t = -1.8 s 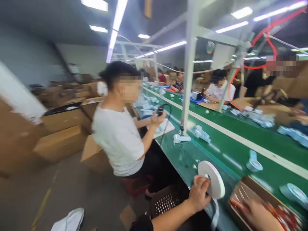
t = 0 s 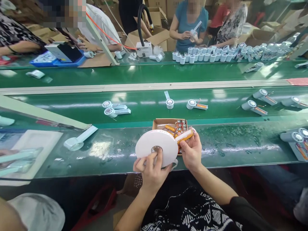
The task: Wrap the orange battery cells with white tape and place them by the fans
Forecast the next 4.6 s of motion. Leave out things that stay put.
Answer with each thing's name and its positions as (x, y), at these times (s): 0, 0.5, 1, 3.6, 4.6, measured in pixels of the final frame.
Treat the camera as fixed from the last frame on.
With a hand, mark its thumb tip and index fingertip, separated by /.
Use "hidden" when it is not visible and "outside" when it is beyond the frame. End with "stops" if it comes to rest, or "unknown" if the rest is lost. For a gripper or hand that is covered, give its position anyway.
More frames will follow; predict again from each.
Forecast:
white tape roll: (156, 150) (126, 155) (126, 155) stops
orange battery cell: (185, 137) (183, 142) (187, 154) hidden (197, 110)
light blue handheld fan shell: (169, 101) (169, 101) (169, 101) hidden (189, 107)
left hand: (170, 157)/(160, 147) (136, 163)/(128, 154) (183, 153)/(181, 154) unknown
right hand: (181, 142)/(187, 129) (184, 149)/(183, 134) (183, 168)/(177, 156) unknown

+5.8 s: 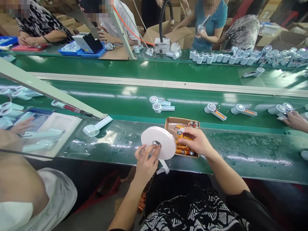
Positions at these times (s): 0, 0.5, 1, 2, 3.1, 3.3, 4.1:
white tape roll: (158, 142) (163, 141) (181, 155) (142, 145) (142, 145) (142, 145) (147, 141)
orange battery cell: (182, 132) (183, 135) (203, 120) (210, 124) (183, 111) (184, 111) (204, 114)
light blue handheld fan shell: (163, 108) (163, 108) (163, 108) (177, 109) (180, 109) (180, 110) (199, 112)
left hand: (153, 153)/(161, 144) (160, 151)/(166, 143) (179, 165)/(179, 154) (172, 113)/(173, 113) (183, 107)/(182, 106) (178, 109)/(179, 107) (144, 150)/(143, 142)
right hand: (177, 140)/(180, 139) (182, 135)/(184, 134) (208, 121)/(209, 117) (214, 128)/(217, 120) (185, 115)/(182, 113) (183, 115)/(183, 114) (160, 173)/(159, 169)

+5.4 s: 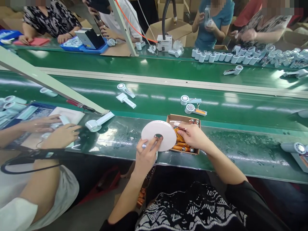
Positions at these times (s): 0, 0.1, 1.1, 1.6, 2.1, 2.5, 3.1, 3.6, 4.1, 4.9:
white tape roll: (159, 135) (159, 135) (140, 133) (137, 139) (137, 139) (137, 139) (137, 139) (137, 139) (137, 139) (149, 132)
orange battery cell: (180, 133) (179, 134) (263, 102) (251, 142) (245, 144) (200, 106) (195, 107) (194, 109) (196, 109) (202, 113)
light blue handheld fan shell: (190, 100) (190, 100) (190, 100) (214, 100) (188, 106) (183, 109) (186, 109) (188, 109) (188, 108) (196, 110)
left hand: (150, 148)/(161, 137) (151, 147)/(162, 136) (149, 148)/(147, 137) (197, 107)/(196, 100) (178, 109)/(183, 107) (181, 111)/(179, 109) (184, 111)/(182, 109) (188, 108)/(186, 106) (181, 106)/(182, 103) (147, 145)/(146, 135)
right hand: (179, 131)/(177, 134) (178, 133)/(177, 135) (260, 104)/(267, 102) (248, 142)/(247, 137) (242, 142)/(241, 135) (192, 109)/(194, 103) (192, 107)/(194, 105) (193, 110)/(193, 109) (185, 110)/(188, 109) (160, 177)/(162, 177)

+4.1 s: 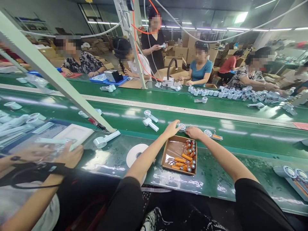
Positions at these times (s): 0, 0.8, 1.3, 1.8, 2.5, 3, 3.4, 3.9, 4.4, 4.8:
white tape roll: (137, 156) (152, 148) (153, 148) (154, 149) (159, 151) (164, 149) (172, 154) (143, 156) (140, 157) (140, 157)
orange battery cell: (198, 132) (212, 134) stops
orange battery cell: hidden hidden hidden (175, 152) (176, 148) (181, 146) (191, 141) (221, 148) (227, 155) (216, 143)
light blue handheld fan shell: (184, 129) (219, 133) stops
light blue handheld fan shell: (151, 124) (151, 124) (151, 124) (151, 124) (151, 124) (151, 124) (151, 124) (151, 124) (176, 124) (183, 129)
left hand: (179, 128)/(179, 126) (148, 161)/(150, 150) (154, 165)/(154, 151) (153, 165)/(154, 153) (150, 165)/(161, 155) (153, 163)/(166, 151) (178, 168)/(175, 158) (145, 157)/(144, 152) (173, 128)/(175, 124) (176, 131)/(179, 130)
right hand: (183, 131)/(185, 131) (159, 192)/(159, 196) (175, 159)/(177, 160) (176, 155)/(175, 153) (176, 154)/(172, 148) (180, 151)/(178, 144) (188, 143)/(190, 137) (221, 149)/(226, 144) (225, 157)/(228, 151) (214, 145)/(214, 138)

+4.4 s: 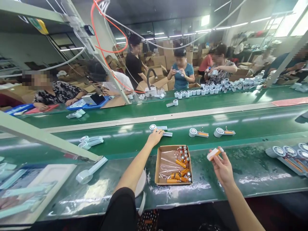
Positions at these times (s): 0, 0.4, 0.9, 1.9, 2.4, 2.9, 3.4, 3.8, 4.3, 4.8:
white tape roll: (139, 183) (139, 183) (139, 183) (139, 183) (139, 183) (139, 183) (133, 180) (128, 180) (150, 177) (149, 175)
orange battery cell: (215, 154) (201, 144) (188, 136) (187, 133) (188, 134) (185, 135) (191, 135) (199, 134) stops
orange battery cell: hidden hidden hidden hidden hidden hidden hidden (175, 161) (171, 159) (163, 164)
light blue handheld fan shell: (163, 133) (171, 136) (174, 135) (180, 134) (183, 135) (183, 133) (186, 133) (194, 132) stops
left hand: (162, 137)/(164, 132) (166, 139)/(170, 137) (173, 138)/(172, 136) (179, 132)/(177, 129) (182, 134)/(181, 132) (183, 130)/(182, 128) (137, 185)/(136, 177) (132, 194)/(130, 182) (154, 192)/(151, 180) (155, 187)/(153, 176)
right hand: (215, 155)/(217, 148) (201, 147)/(201, 138) (185, 140)/(186, 132) (183, 136)/(181, 133) (185, 137)/(184, 133) (182, 138)/(182, 136) (183, 140)/(184, 136) (177, 162)/(178, 162) (170, 166)/(170, 159) (164, 173)/(165, 161)

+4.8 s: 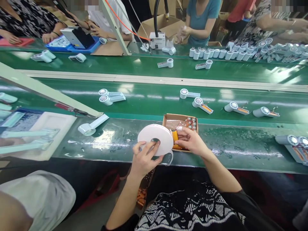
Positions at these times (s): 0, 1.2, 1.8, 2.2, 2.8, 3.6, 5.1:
white tape roll: (155, 140) (132, 144) (132, 144) (132, 144) (132, 144) (139, 139) (158, 135)
orange battery cell: (177, 135) (228, 136) (217, 122) (198, 106) (192, 108) (196, 108) (196, 108)
light blue handheld fan shell: (189, 94) (189, 94) (196, 107) (193, 107) (193, 103) stops
left hand: (162, 151)/(161, 143) (191, 103)/(192, 100) (184, 107)/(183, 105) (190, 104)/(187, 103) (195, 100)/(193, 98) (140, 150)/(140, 143) (163, 143)/(162, 136)
right hand: (174, 143)/(175, 130) (226, 137)/(228, 132) (216, 120)/(214, 115) (193, 107)/(194, 106) (189, 110)/(192, 109) (158, 163)/(156, 153) (179, 135)/(181, 126)

